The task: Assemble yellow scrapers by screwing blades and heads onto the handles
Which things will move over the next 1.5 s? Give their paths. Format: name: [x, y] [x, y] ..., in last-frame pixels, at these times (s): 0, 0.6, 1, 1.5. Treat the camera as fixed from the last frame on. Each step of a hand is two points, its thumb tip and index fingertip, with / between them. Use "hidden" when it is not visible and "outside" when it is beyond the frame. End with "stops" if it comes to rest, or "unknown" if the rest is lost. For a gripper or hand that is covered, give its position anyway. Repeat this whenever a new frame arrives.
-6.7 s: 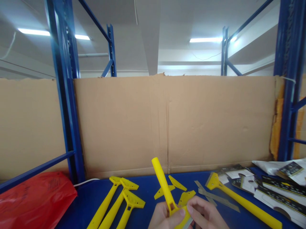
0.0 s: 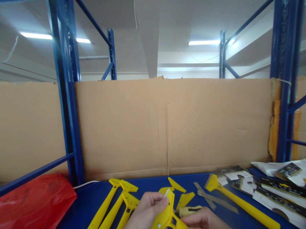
yellow scraper with metal blade: [179, 225] [180, 227] [184, 214] [189, 201]
left hand: [167, 195]/[164, 198] [170, 202]/[163, 204] [163, 184]/[161, 191] [175, 223]/[182, 227]

